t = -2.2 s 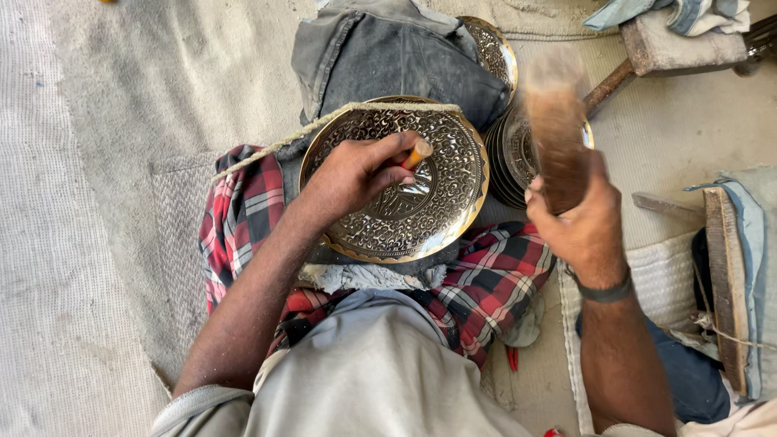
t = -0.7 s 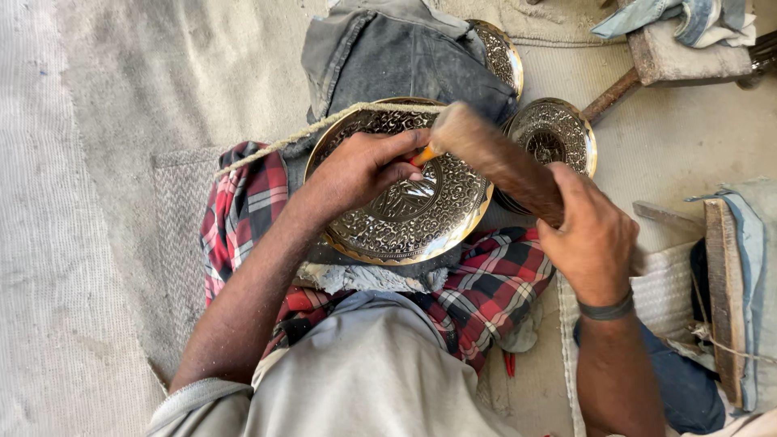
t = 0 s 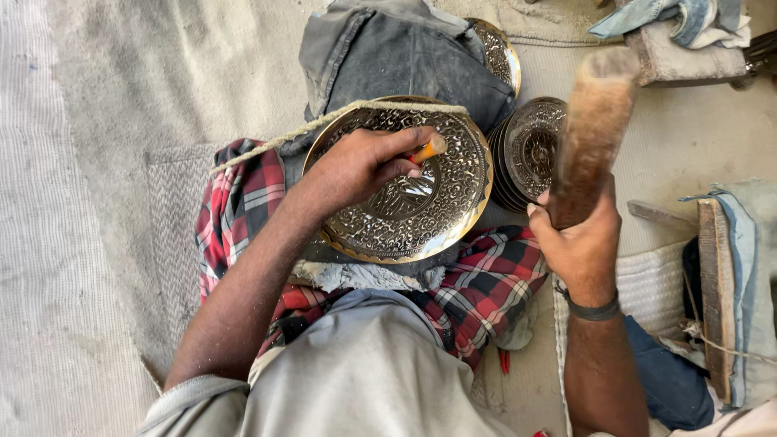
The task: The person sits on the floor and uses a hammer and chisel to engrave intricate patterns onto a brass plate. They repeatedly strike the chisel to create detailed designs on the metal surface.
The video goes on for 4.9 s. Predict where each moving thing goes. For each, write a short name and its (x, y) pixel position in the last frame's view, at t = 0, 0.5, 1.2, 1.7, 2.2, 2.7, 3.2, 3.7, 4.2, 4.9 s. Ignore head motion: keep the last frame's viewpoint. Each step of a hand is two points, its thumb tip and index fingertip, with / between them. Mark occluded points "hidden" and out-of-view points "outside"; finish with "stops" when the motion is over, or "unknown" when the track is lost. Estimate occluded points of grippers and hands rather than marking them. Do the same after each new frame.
wooden striking stick: (590, 152) (664, 144) (547, 145) (599, 132) (524, 152) (615, 132) (519, 171) (519, 165) (531, 139) (567, 131)
orange-handled chisel: (420, 154) (420, 150) (419, 149) (418, 149) (419, 147) (420, 147) (416, 151) (406, 140) stops
left hand: (420, 171)/(437, 132) (422, 173)/(428, 126) (424, 171)/(431, 125) (422, 172)/(429, 128) (420, 170)/(428, 122) (422, 168)/(430, 125) (420, 172)/(428, 127) (415, 157)/(404, 115) (414, 156)/(410, 114) (416, 158)/(416, 111)
right hand: (536, 204)/(567, 172) (559, 178)/(603, 139) (548, 191)/(566, 139) (543, 191)/(577, 148) (562, 195)/(570, 149) (555, 177)/(579, 154) (545, 212)/(556, 162) (536, 207)/(560, 148) (562, 187)/(571, 113) (565, 193)/(608, 124)

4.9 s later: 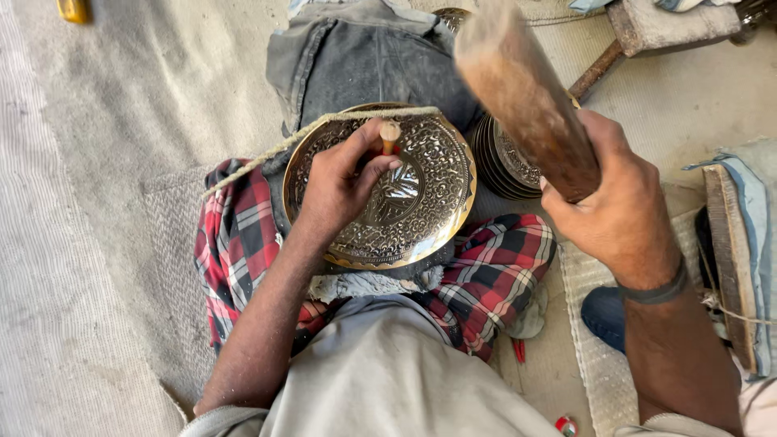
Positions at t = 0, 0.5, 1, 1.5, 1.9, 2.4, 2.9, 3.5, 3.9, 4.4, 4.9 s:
wooden striking stick: (540, 121) (507, 160) (504, 152) (590, 110) (528, 134) (501, 145) (628, 226) (617, 89) (510, 121) (516, 129) (507, 130)
orange-handled chisel: (388, 144) (390, 147) (393, 145) (396, 146) (395, 147) (235, 134) (373, 145) (385, 134) stops
left hand: (395, 163)/(388, 116) (397, 165)/(389, 118) (400, 168)/(393, 119) (399, 169)/(393, 121) (398, 168)/(396, 123) (261, 137)/(213, 118) (389, 158)/(367, 125) (399, 152)/(377, 112) stops
right hand: (546, 183)/(579, 110) (548, 188)/(540, 131) (547, 181)/(540, 123) (542, 166)/(560, 136) (532, 186)/(561, 120) (470, 197)/(496, 163) (503, 239)/(538, 211) (539, 157)/(551, 118) (561, 154)/(557, 94) (576, 165)/(564, 104) (559, 148)/(568, 100)

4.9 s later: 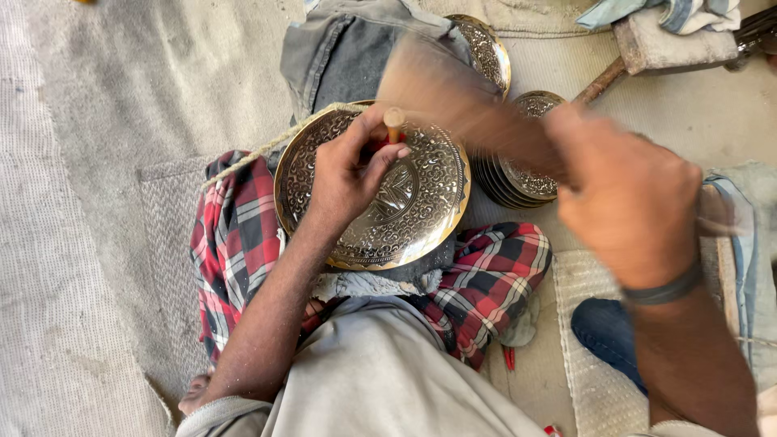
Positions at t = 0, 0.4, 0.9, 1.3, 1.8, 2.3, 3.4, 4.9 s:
wooden striking stick: (510, 134) (539, 111) (500, 145) (509, 132) (514, 146) (621, 109) (565, 126) (546, 146)
orange-handled chisel: (393, 132) (391, 131) (388, 138) (391, 138) (394, 141) (398, 134) (399, 140) (398, 148)
left hand: (402, 150)/(386, 104) (403, 149)/(390, 103) (403, 155)/(391, 109) (397, 157)/(390, 108) (401, 156)/(394, 108) (404, 159)/(397, 107) (406, 164)/(404, 113) (402, 169)/(412, 121)
right hand: (559, 154)/(571, 108) (552, 166)/(572, 101) (550, 187)/(552, 121) (557, 161)/(566, 121) (562, 175)/(569, 125) (555, 177)/(583, 116) (541, 190)/(556, 132) (526, 202)/(548, 151)

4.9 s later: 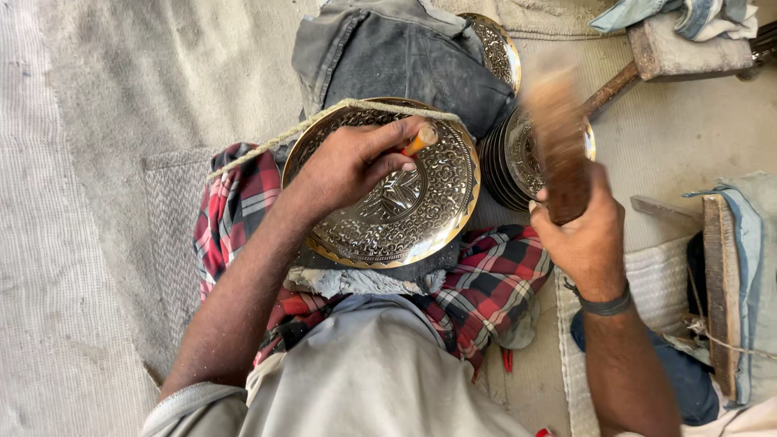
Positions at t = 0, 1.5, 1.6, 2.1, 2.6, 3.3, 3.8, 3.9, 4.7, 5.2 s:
wooden striking stick: (561, 152) (495, 177) (489, 155) (512, 127) (540, 105) (510, 124) (630, 89) (530, 100) (529, 162) (538, 116)
orange-handled chisel: (413, 147) (388, 130) (388, 129) (389, 129) (390, 123) (390, 125) (388, 132) stops
left hand: (416, 169)/(428, 120) (398, 146)/(380, 100) (398, 147)/(379, 100) (402, 145)/(385, 99) (401, 143)/(388, 95) (402, 142)/(390, 94) (397, 148)/(385, 105) (396, 146)/(384, 103) (396, 147)/(392, 100) (396, 149)/(390, 102)
right hand: (537, 207)/(562, 156) (499, 225)/(528, 178) (524, 206)/(539, 150) (562, 172)/(563, 97) (548, 164)/(582, 78) (572, 174)/(573, 109) (560, 159)/(587, 115) (566, 171)/(589, 97) (574, 183)/(555, 116) (538, 173)/(570, 102)

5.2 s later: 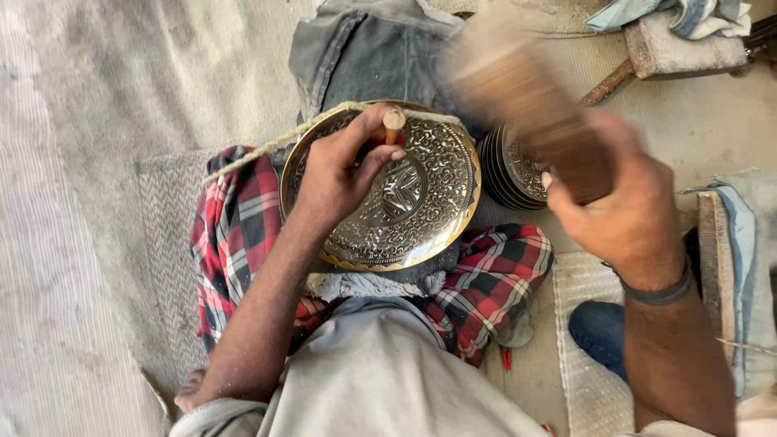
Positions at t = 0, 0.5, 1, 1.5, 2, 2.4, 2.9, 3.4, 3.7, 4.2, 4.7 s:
wooden striking stick: (546, 121) (643, 110) (543, 129) (565, 124) (522, 156) (518, 155) (515, 149) (498, 168) (535, 205) (606, 218) (577, 178)
orange-handled chisel: (392, 135) (395, 134) (398, 141) (397, 139) (401, 142) (400, 142) (400, 140) (396, 139) (430, 132) (450, 147) (447, 150)
left hand: (400, 152)/(394, 104) (402, 159)/(396, 110) (401, 164)/(395, 116) (405, 162)/(402, 115) (406, 163)/(402, 113) (406, 163)/(409, 117) (405, 163)/(410, 111) (399, 163)/(403, 118) (427, 159)/(441, 105) (443, 167)/(476, 130) (440, 169)/(473, 132)
right hand: (544, 178)/(579, 108) (550, 173)/(577, 140) (554, 185)/(585, 118) (546, 188)/(582, 129) (554, 201)/(568, 142) (558, 199)/(563, 150) (544, 201)/(561, 145) (533, 227)/(550, 164) (480, 256)/(510, 232) (517, 241)/(561, 209) (513, 219)/(559, 184)

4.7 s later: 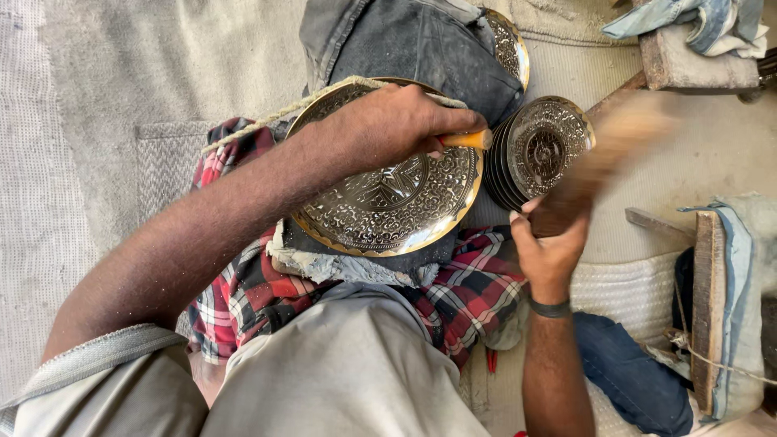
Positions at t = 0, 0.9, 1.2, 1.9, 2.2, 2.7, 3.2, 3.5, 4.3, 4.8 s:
wooden striking stick: (583, 180) (515, 142) (581, 122) (558, 129) (556, 132) (557, 127) (661, 125) (525, 153) (616, 128) (580, 175)
orange-handled chisel: (455, 140) (389, 131) (418, 123) (424, 123) (424, 126) (423, 124) (427, 121) (429, 124) (425, 128) (410, 118)
left hand: (446, 159)/(482, 123) (413, 142)/(397, 91) (423, 145)/(424, 99) (427, 148)/(435, 95) (428, 149)/(431, 98) (427, 146)/(434, 97) (425, 148)/(434, 94) (427, 148)/(433, 97) (429, 155)/(433, 102) (418, 145)/(419, 97)
right hand: (515, 216)/(564, 184) (565, 188)/(581, 113) (579, 189)/(597, 121) (568, 178)/(601, 140) (570, 182)/(591, 125) (571, 169)/(592, 124) (558, 181)/(594, 133) (555, 193)/(586, 135) (566, 194)/(602, 136) (526, 223)/(566, 185)

